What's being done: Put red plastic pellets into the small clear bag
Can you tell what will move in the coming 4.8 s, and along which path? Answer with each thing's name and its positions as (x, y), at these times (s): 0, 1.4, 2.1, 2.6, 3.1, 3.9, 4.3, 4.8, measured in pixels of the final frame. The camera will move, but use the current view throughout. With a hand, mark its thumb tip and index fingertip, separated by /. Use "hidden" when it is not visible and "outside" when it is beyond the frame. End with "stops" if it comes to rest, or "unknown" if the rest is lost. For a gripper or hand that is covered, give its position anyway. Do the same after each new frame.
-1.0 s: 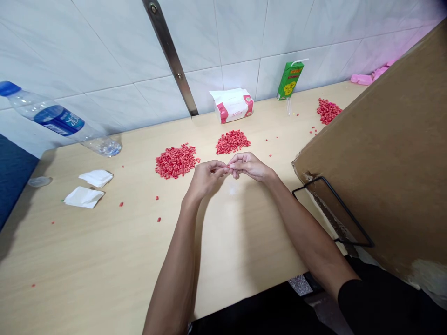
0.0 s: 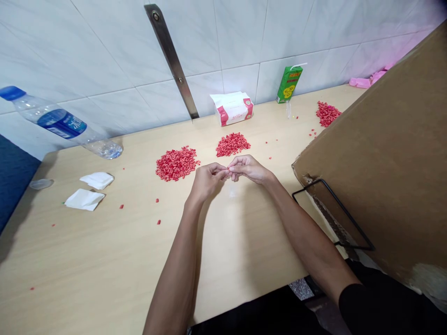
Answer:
small clear plastic bag: (229, 170) (250, 147) hidden hidden hidden hidden hidden hidden
left hand: (230, 172)/(228, 173) (193, 165)/(191, 164) (213, 169)/(212, 168) (215, 171)/(214, 170) stops
right hand: (229, 170)/(229, 171) (248, 145)/(249, 152) (245, 151)/(240, 151) (241, 159)/(241, 149) (240, 158)/(243, 151) (245, 159)/(232, 161) (251, 155)/(239, 153) (246, 159)/(235, 163)

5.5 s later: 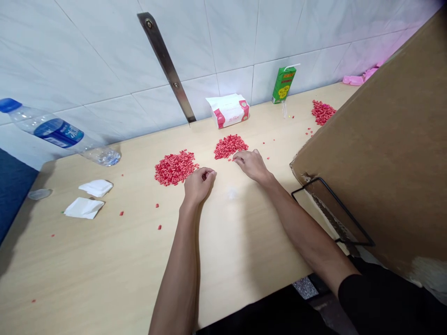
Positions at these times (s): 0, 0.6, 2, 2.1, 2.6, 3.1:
small clear plastic bag: hidden (240, 151) (222, 169) stops
left hand: (213, 173)/(214, 175) (221, 183)/(222, 178) (218, 168)/(213, 164) (219, 168)/(215, 164) (220, 169)/(217, 166) (222, 171)/(220, 170)
right hand: (235, 159)/(232, 161) (242, 151)/(241, 152) (226, 165)/(225, 166) (225, 167)/(224, 169) stops

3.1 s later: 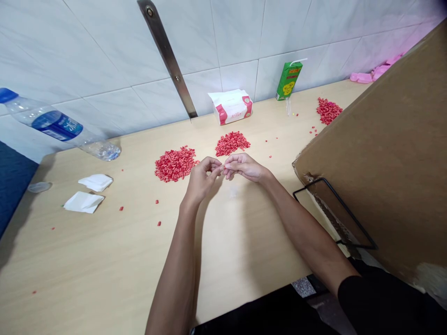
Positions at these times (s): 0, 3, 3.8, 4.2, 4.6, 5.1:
small clear plastic bag: (223, 168) hidden hidden (252, 164) (239, 177) (238, 180)

